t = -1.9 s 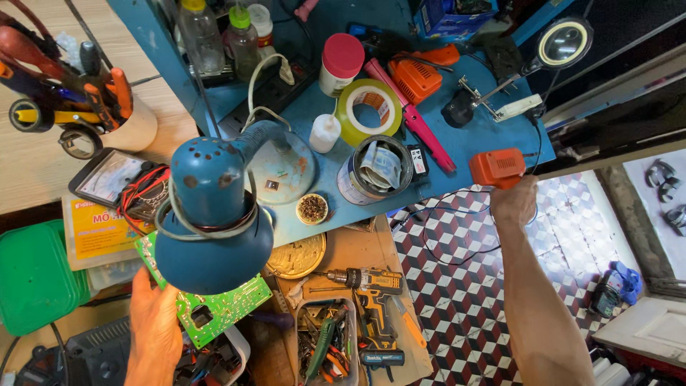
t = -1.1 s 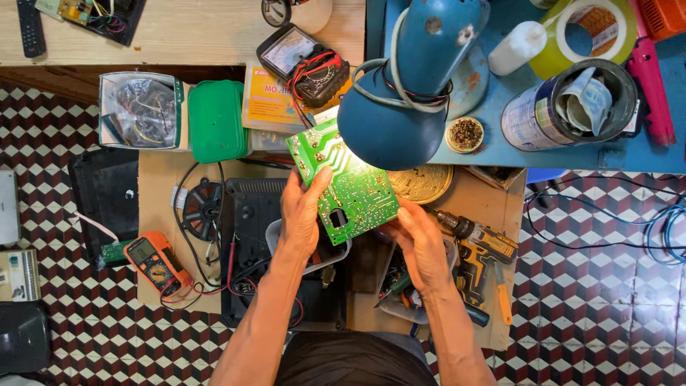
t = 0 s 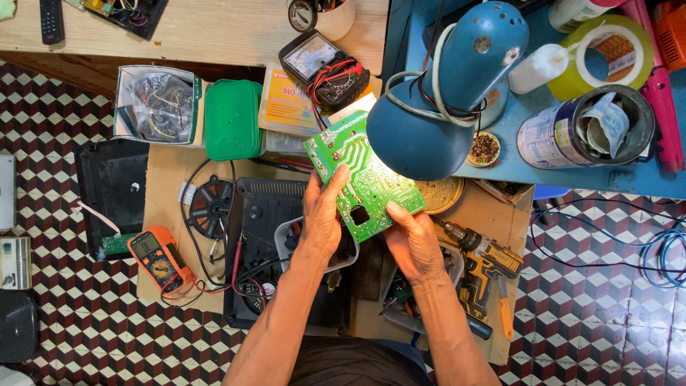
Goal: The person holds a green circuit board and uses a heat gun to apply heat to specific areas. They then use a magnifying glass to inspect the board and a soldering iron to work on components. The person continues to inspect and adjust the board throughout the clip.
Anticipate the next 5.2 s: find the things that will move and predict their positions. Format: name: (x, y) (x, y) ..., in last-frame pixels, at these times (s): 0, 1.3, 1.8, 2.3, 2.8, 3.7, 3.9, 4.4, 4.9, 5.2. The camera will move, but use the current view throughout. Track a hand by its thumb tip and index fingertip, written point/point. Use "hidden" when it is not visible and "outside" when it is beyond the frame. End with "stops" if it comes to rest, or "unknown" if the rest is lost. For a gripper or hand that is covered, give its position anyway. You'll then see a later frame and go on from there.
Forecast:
green circuit board: (362, 180) (303, 187) (293, 191) (315, 204) (325, 214) (318, 208) (313, 212) stops
green-handled utility knife: (409, 289) (409, 289) (409, 289) (409, 289) (409, 289) (414, 295) (434, 305) (434, 303) (493, 325) (547, 366)
left hand: (343, 171)/(338, 154) (310, 206)/(310, 182) (300, 207)/(302, 187) (320, 225)/(324, 204) (329, 234)/(335, 211) (321, 227)/(324, 207) (316, 229)/(320, 208) (316, 236)/(319, 215) stops
right hand: (392, 206)/(387, 182) (469, 333)/(459, 332) (408, 307)/(399, 314) (448, 337)/(442, 336) (423, 334)/(420, 318) (412, 298)/(422, 312) (438, 306)/(443, 312) (442, 307)/(444, 307) (522, 352)/(504, 357) (554, 371)/(548, 349)

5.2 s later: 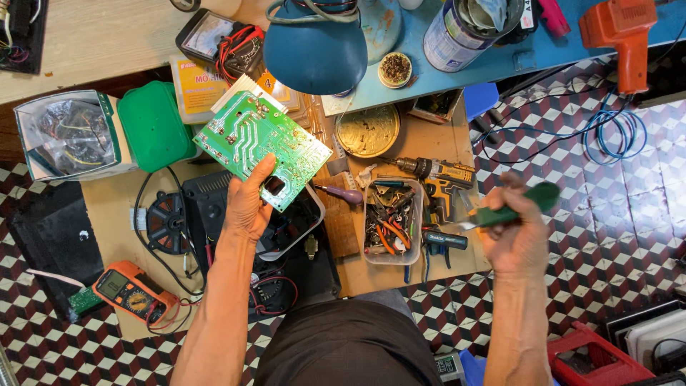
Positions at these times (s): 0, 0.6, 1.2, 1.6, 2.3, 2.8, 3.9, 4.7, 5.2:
green circuit board: (263, 145) (285, 125) (297, 110) (294, 105) (289, 101) (288, 100) (289, 103) stops
green-handled utility knife: (512, 209) (482, 138) (404, 84) (383, 77) (367, 74) (367, 84) (374, 68) stops
left hand: (270, 161)/(269, 145) (294, 139)/(295, 125) (303, 118)/(303, 107) (303, 112)/(303, 103) (300, 109)/(303, 106) (299, 108)/(302, 105) (302, 110)/(303, 108) stops
right hand: (510, 193)/(503, 182) (475, 139)/(468, 124) (365, 104)/(369, 91) (349, 96)/(351, 92) (333, 94)/(337, 89) (333, 97)/(337, 91) (334, 97)/(338, 93) (334, 101)/(337, 99) (333, 101)/(336, 102)

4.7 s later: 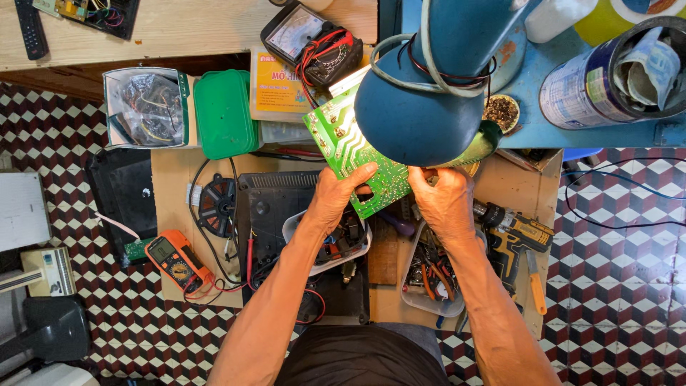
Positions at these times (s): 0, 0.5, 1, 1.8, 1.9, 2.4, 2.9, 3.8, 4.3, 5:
green-handled utility knife: (477, 148) (479, 149) (485, 146) (490, 142) (493, 139) (494, 138) (495, 137) (499, 135) stops

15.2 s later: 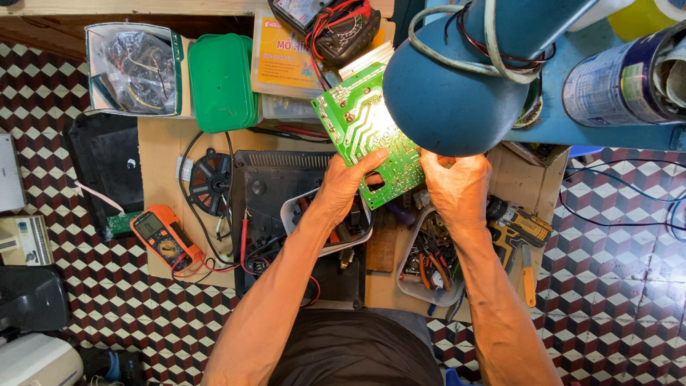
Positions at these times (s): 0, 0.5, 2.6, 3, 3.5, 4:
green circuit board: (367, 138) (367, 139) (394, 139) (395, 134) (396, 125) (391, 120)
green-handled utility knife: (532, 101) (533, 99) (533, 183) stops
magnifying glass on a stand: hidden hidden outside (536, 209) (525, 181) (451, 155)
left hand: (382, 153)/(383, 141) (381, 154)/(382, 142) (405, 151)/(407, 133) (403, 151)/(405, 133) (404, 140)/(406, 125) (404, 141)/(406, 127)
right hand: (427, 142)/(431, 144) (427, 142)/(432, 148) outside (543, 246)/(522, 251) (529, 206)/(510, 219) (463, 190)/(461, 169)

